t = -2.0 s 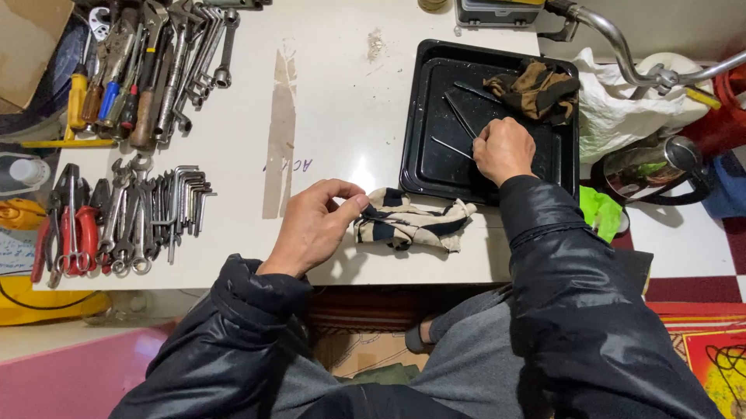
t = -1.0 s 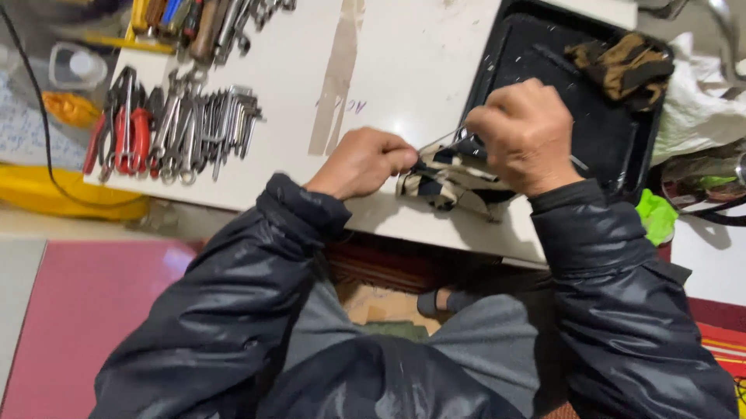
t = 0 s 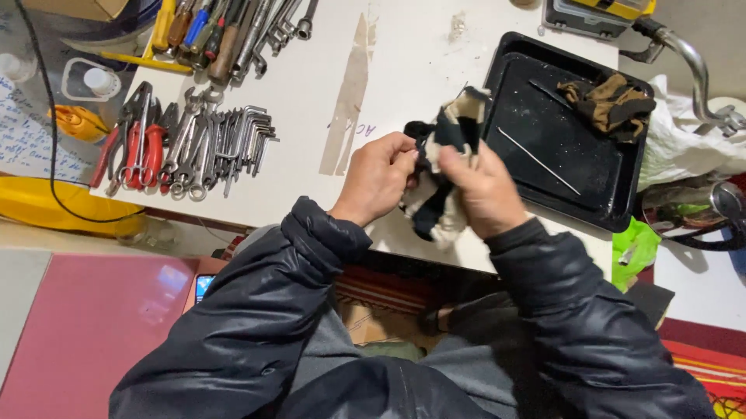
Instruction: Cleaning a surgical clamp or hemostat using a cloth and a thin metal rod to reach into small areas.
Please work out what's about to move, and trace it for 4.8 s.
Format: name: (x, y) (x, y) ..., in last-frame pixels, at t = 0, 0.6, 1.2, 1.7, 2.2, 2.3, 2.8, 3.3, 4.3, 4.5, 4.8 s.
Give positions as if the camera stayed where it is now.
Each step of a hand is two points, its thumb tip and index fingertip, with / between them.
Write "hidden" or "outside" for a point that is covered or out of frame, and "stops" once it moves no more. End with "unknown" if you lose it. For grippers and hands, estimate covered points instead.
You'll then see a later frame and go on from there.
metal tweezers: (432, 138) (438, 128) (449, 128) (455, 132) (461, 135) (461, 135) (461, 135) (461, 143) (447, 135) (449, 141) (455, 135)
black and cream striped cloth: (445, 166) (500, 136) (514, 130) (475, 148) (478, 153) (454, 163) (518, 135) (481, 150) (458, 161) (475, 142) (464, 159)
left hand: (413, 155)/(420, 155) (418, 149)/(429, 157) (428, 151)/(437, 159) (445, 158)/(451, 159) (440, 160)/(441, 151) (446, 159)/(448, 153) (436, 160)/(441, 159) (444, 165)/(452, 163) (435, 146)/(438, 148) (437, 150)/(440, 155) (438, 151)/(439, 155)
right hand: (447, 154)/(446, 143) (541, 93)/(508, 86) (557, 86)/(528, 80) (474, 123)/(480, 114) (509, 132)/(478, 131) (452, 151)/(454, 137) (564, 99)/(535, 95) (475, 139)/(487, 115) (466, 182)/(451, 147) (488, 177)/(471, 135) (475, 184)/(455, 150)

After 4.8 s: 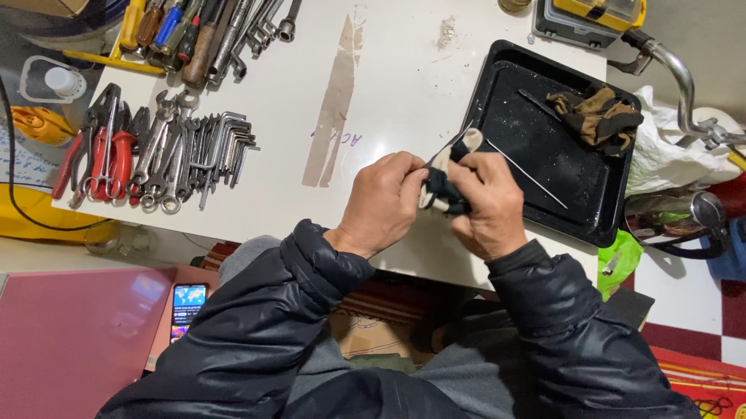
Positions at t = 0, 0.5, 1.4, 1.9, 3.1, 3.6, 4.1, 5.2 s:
metal tweezers: (441, 152) (433, 165) (451, 163) (433, 147) (449, 155) (437, 163) (397, 119) (356, 108)
black and cream striped cloth: (450, 175) (469, 159) (485, 174) (444, 175) (458, 191) (503, 165) (405, 251) (440, 126)
left hand: (423, 169)/(424, 173) (422, 169)/(422, 175) (435, 177)/(442, 173) (419, 164)/(423, 164) (426, 171)/(431, 176) (417, 167)/(430, 175) (378, 127)/(396, 132) (340, 120)/(356, 121)
right hand: (460, 200)/(441, 166) (487, 182)/(471, 143) (502, 145)/(505, 134) (452, 203)/(434, 163) (465, 162)/(461, 154) (541, 123)/(509, 125) (411, 282)/(380, 257) (460, 106)/(453, 96)

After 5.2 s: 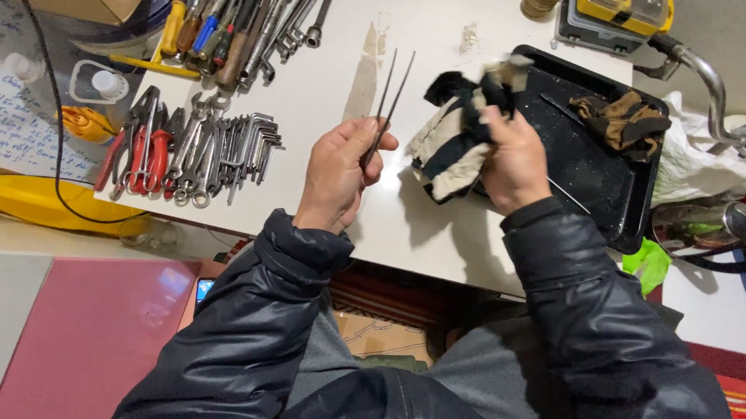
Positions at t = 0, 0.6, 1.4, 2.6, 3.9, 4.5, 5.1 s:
metal tweezers: (386, 111) (426, 143) (450, 173) (458, 172) (459, 180) (458, 171) (429, 171)
black and cream striped cloth: (466, 130) (451, 159) (502, 137) (496, 154) (474, 184) (469, 193) (456, 203)
left hand: (370, 121)/(385, 123) (421, 152)/(431, 156) (440, 166)/(446, 169) (444, 163)/(457, 182) (436, 161)/(441, 172) (438, 147)/(435, 189) (435, 132)/(432, 155)
right hand: (488, 111)/(481, 101) (460, 136)/(460, 130) (543, 107)/(518, 98) (521, 122)/(509, 134) (479, 167)/(480, 153) (470, 185)/(471, 162) (441, 211)/(449, 202)

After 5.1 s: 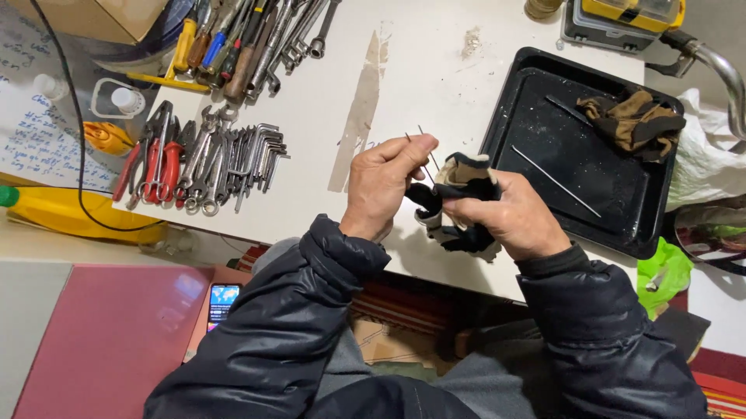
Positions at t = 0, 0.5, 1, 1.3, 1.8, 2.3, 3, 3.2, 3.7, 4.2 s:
metal tweezers: (431, 172) (443, 167) (463, 184) (469, 156) (464, 181) (461, 160) (457, 130) (466, 139) (486, 162) (488, 174)
black and cream striped cloth: (459, 203) (488, 189) (509, 163) (517, 162) (496, 164) (488, 171) (512, 162) (480, 168) (537, 153) (527, 154)
left hand: (435, 134)/(433, 156) (407, 127)/(423, 140) (433, 188)/(443, 193) (434, 175)/(443, 182) (457, 184)/(464, 191) (450, 182)/(456, 183) (440, 162)/(450, 164) (453, 178)/(459, 185) (458, 191)/(465, 189) (461, 198)/(468, 197)
right hand: (446, 210)/(453, 202) (463, 197)/(477, 173) (477, 176)/(499, 159) (561, 132)/(535, 136) (482, 151)/(488, 145) (495, 140)/(493, 144) (530, 130)/(524, 148) (460, 174)/(464, 157) (580, 121)/(576, 112) (562, 121)/(551, 121)

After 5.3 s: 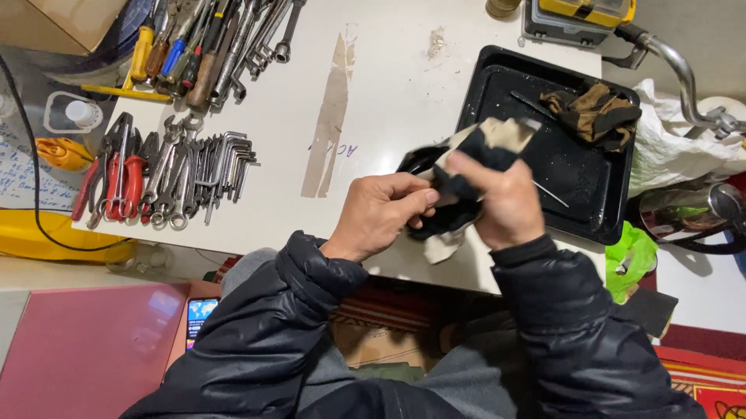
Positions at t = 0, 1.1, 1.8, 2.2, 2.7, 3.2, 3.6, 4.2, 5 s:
metal tweezers: (445, 197) hidden (441, 194) (431, 206) (432, 188) (443, 193) (420, 192) (424, 199) (433, 189)
black and cream striped cloth: (464, 180) (467, 171) (479, 153) (454, 169) (480, 145) (524, 142) (451, 174) (459, 170) (458, 187)
left hand: (431, 197)/(436, 194) (436, 197)/(441, 190) (432, 199)/(447, 205) (429, 195)/(439, 212) (424, 187)/(440, 193) (429, 196)/(448, 186) (415, 179)/(435, 174) (422, 180)/(437, 183) (425, 184)/(435, 185)
right hand: (455, 157)/(458, 155) (453, 156)/(461, 150) (466, 142)/(481, 132) (445, 171)/(450, 153) (489, 170)/(489, 144) (545, 119)/(539, 130) (439, 168)/(439, 148) (446, 171)/(451, 123) (449, 170)/(446, 165)

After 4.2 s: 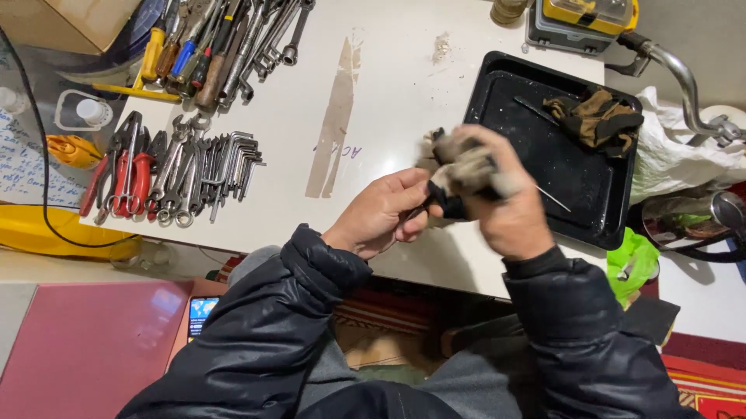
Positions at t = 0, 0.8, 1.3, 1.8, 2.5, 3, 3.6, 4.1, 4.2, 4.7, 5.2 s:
metal tweezers: (427, 201) (436, 191) (441, 185) (440, 181) (439, 175) hidden hidden (444, 182) (441, 191) (442, 193) (443, 186)
black and cream striped cloth: (463, 172) (461, 189) (506, 162) (480, 174) (480, 168) (459, 182) (472, 179) (490, 171) (479, 179) (479, 179) (487, 175)
left hand: (425, 182)/(440, 185) (428, 186)/(438, 187) (423, 188)/(436, 186) (442, 188)/(452, 185) (423, 180)/(437, 181) (431, 184)/(436, 185) (430, 195)/(437, 193) stops
right hand: (449, 173)/(454, 126) (452, 173)/(449, 168) (516, 150)/(516, 139) (463, 158)/(471, 161) (488, 156)/(491, 154) (444, 170)/(452, 165) (461, 158)/(469, 153) (493, 137)/(500, 134) (472, 151)/(485, 145) (470, 152)/(482, 144) (491, 141)/(499, 136)

